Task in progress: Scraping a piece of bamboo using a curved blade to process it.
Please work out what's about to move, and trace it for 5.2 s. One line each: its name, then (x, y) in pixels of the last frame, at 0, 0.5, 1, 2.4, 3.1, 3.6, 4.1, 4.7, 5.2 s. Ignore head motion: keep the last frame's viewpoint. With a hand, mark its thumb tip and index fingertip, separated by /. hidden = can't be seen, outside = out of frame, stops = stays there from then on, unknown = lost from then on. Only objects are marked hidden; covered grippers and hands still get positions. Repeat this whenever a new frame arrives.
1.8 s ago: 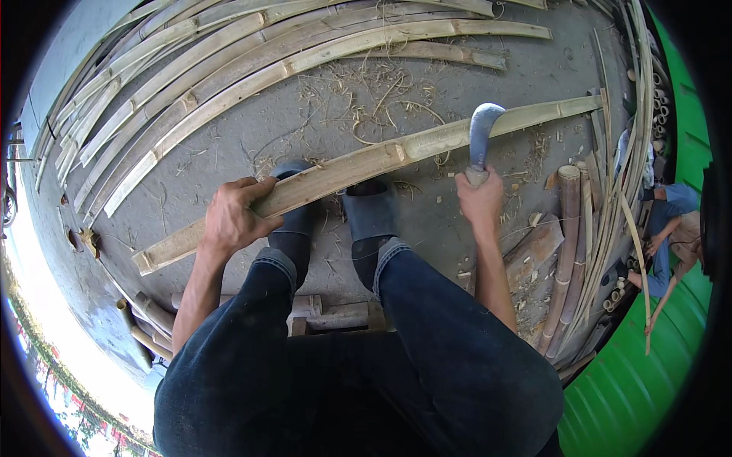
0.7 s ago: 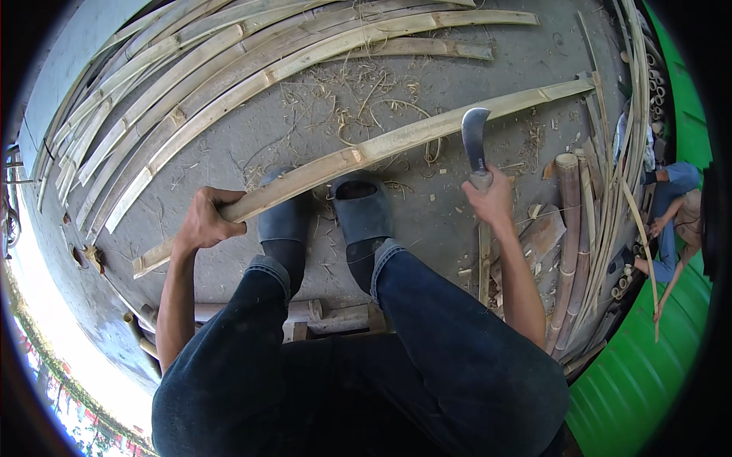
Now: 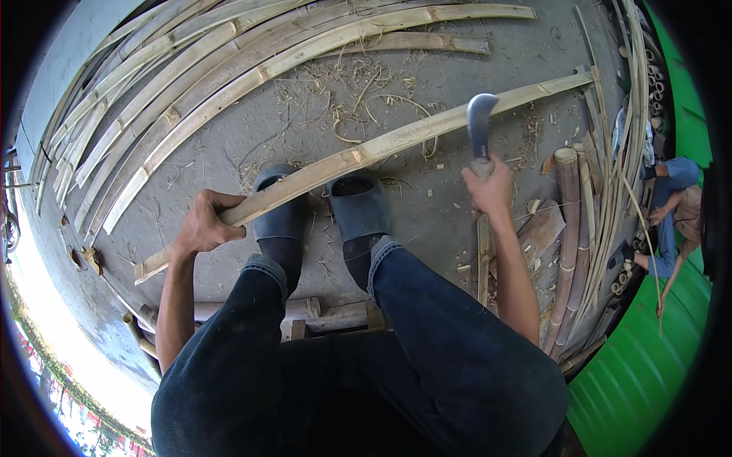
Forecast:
long split bamboo strip: (366, 153) (367, 146) (373, 152) (380, 143) (339, 142) (351, 145) (317, 135) (318, 128) (330, 139)
curved blade knife: (479, 135) (488, 123) (347, 192) (358, 176) (387, 148) (350, 171) (563, 133) (496, 101) (451, 110)
left hand: (237, 230)/(245, 203) (246, 219)/(255, 191) (257, 223)/(272, 199) (254, 224)/(269, 228) (189, 230)/(192, 211) (198, 234)/(201, 217) (188, 213)/(180, 202) (186, 203)/(181, 189) (198, 214)/(195, 200)
right hand: (469, 165)/(477, 161) (461, 157)/(471, 155) (381, 206)/(394, 194) (373, 209)/(385, 189) (419, 171)/(431, 155) (387, 196)/(399, 179) (537, 140)/(543, 145) (483, 130)/(493, 128) (463, 136)/(478, 126)

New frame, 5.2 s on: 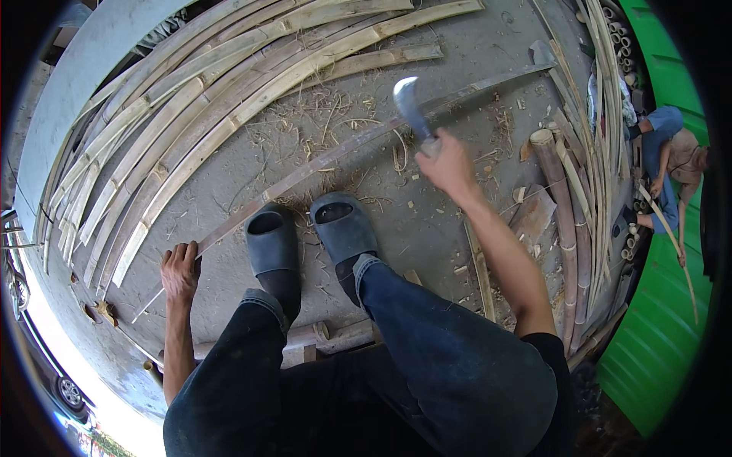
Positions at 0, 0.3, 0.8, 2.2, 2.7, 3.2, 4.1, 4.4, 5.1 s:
long split bamboo strip: (309, 169) (310, 174) (282, 149) (358, 161) (363, 152) (334, 168) (321, 182) (327, 169) (363, 149)
curved blade knife: (417, 119) (501, 100) (441, 170) (445, 122) (379, 161) (426, 110) (363, 141) (369, 131) (331, 189)
left hand: (198, 258)/(193, 246) (204, 259)/(199, 247) (188, 232)/(183, 220) (260, 241)/(260, 232) (250, 246)/(253, 226) (228, 260)/(229, 239) (198, 292)/(185, 282) (202, 280)/(189, 282) (270, 261)/(256, 244)
right hand: (433, 142)/(446, 128) (482, 118)/(491, 120) (430, 199)/(444, 191) (428, 157)/(441, 144) (407, 179)/(418, 163) (448, 131)/(458, 116) (330, 180)/(339, 172) (335, 164)/(343, 156) (356, 209)/(364, 189)

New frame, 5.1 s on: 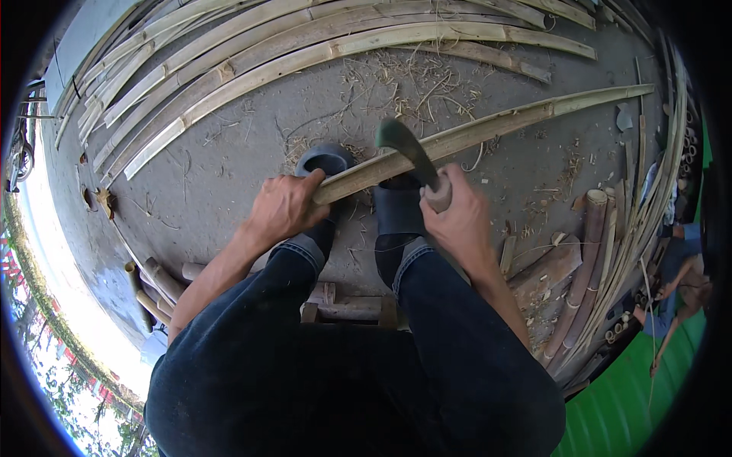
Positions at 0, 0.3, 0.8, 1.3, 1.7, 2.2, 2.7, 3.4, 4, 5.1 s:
long split bamboo strip: (463, 136) (506, 136) (508, 129) (506, 131) (507, 135) (513, 122) (512, 120) (494, 116) (472, 119) (507, 124)
curved blade knife: (417, 160) (567, 130) (527, 123) (478, 150) (476, 148) (521, 119) (533, 120) (515, 111) (601, 148) (482, 137)
left hand: (321, 206)/(314, 183) (353, 209)/(348, 184) (344, 210)/(336, 184) (342, 218)/(335, 187) (342, 215)/(336, 186) (342, 208)/(336, 174) (322, 213)/(319, 178) (310, 206)/(304, 179) (260, 208)/(253, 196) (333, 218)/(328, 187)
right hand: (434, 190)/(450, 174) (546, 160)/(556, 154) (516, 162)/(525, 155) (508, 180)/(515, 174) (509, 170)/(516, 163) (528, 165)/(535, 157) (535, 162)/(541, 154) (535, 143)/(542, 135) (585, 165)/(592, 169) (510, 163)/(515, 159)

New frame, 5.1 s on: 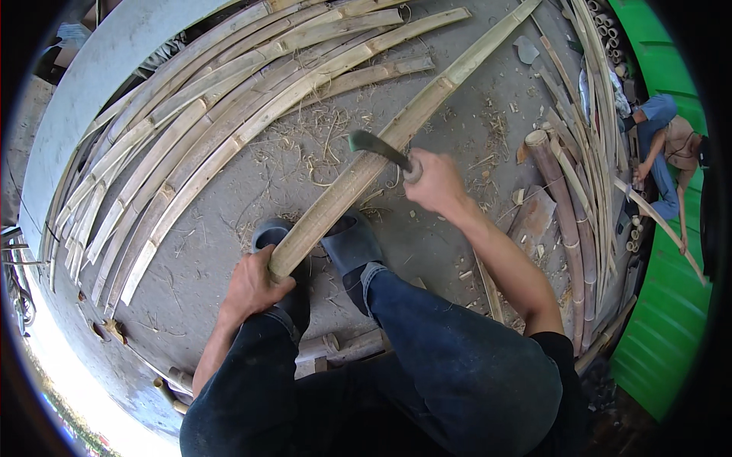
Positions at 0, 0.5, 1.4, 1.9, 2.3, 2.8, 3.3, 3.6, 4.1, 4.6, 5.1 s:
long split bamboo strip: (400, 130) (403, 129) (401, 128) (399, 125) (393, 118) (378, 125) (380, 123) (359, 123) (336, 140) (329, 165) (360, 126)
curved blade knife: (389, 153) (450, 100) (398, 143) (464, 89) (466, 75) (429, 114) (389, 145) (382, 133) (395, 96) (481, 81) (448, 129)
left hand: (290, 280)/(278, 257) (288, 281)/(276, 251) (293, 276)/(283, 257) (288, 273)/(278, 252) (280, 274)/(271, 254) (270, 282)/(259, 264) (265, 285)/(253, 272) (245, 288)/(235, 277) (215, 317)/(206, 308) (204, 331)/(196, 323) (228, 286)/(232, 269)
right hand: (423, 161)/(429, 155) (448, 139)/(452, 137) (421, 167)/(424, 161) (465, 119)/(469, 117) (470, 110)/(474, 106) (441, 143)/(443, 138) (418, 159)/(419, 154) (409, 152)/(411, 144) (417, 123)/(422, 118) (480, 108)/(488, 106) (435, 161)/(445, 153)

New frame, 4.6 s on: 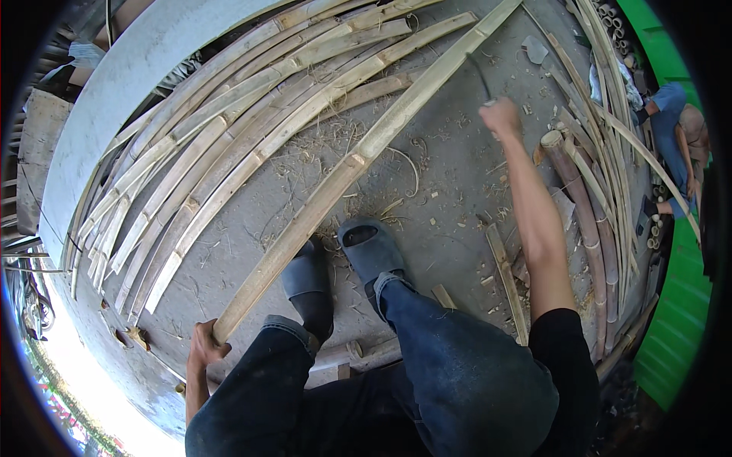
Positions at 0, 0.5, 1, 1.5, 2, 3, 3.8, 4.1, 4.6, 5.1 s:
long split bamboo strip: (341, 178) (367, 138) (370, 129) (382, 136) (382, 142) (383, 136) (378, 132) (381, 132) (382, 145) (381, 138)
curved blade knife: (483, 83) (452, 135) (427, 100) (418, 99) (374, 172) (340, 227) (419, 126) (436, 109) (401, 137) (400, 145)
left hand: (225, 344)/(216, 336) (248, 299)/(251, 283) (264, 277)/(253, 267) (278, 281)/(273, 277) (285, 289)/(276, 287) (287, 295)/(287, 288) (271, 267)/(254, 262) (276, 272)/(260, 267) (279, 281)/(265, 274) (275, 271)/(263, 268)
right hand: (483, 110)/(492, 108) (442, 168)/(451, 158) (425, 125)/(439, 127) (417, 126)/(432, 127) (388, 191)/(404, 181) (359, 251)/(372, 238) (421, 154)/(434, 152) (428, 135)/(437, 138) (409, 163)/(420, 156) (403, 175)/(414, 172)

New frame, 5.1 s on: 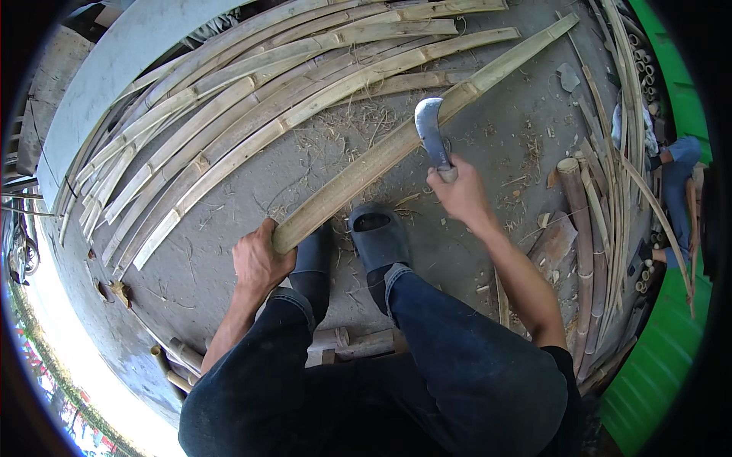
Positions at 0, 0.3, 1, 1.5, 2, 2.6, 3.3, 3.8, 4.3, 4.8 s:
long split bamboo strip: (417, 129) (417, 132) (412, 133) (408, 124) (402, 111) (390, 137) (405, 132) (417, 131) (415, 133) (411, 132)
curved blade knife: (433, 141) (431, 136) (435, 139) (434, 164) (481, 131) (424, 133) (395, 172) (452, 129) (457, 128) (428, 146)
left hand: (284, 242)/(271, 237) (284, 242)/(273, 237) (283, 246)/(269, 241) (271, 248)/(261, 242) (269, 244)/(253, 228) (270, 249)/(257, 254) (285, 251)/(275, 256) (294, 251)/(283, 254) stops
right hand: (432, 170)/(441, 170) (428, 168)/(437, 166) (445, 159)/(451, 160) (446, 175)/(449, 181) (464, 168)/(473, 160) (428, 158)/(438, 157) (406, 199)/(417, 189) (439, 164)/(450, 159) (446, 162)/(456, 157) (435, 173)/(443, 170)

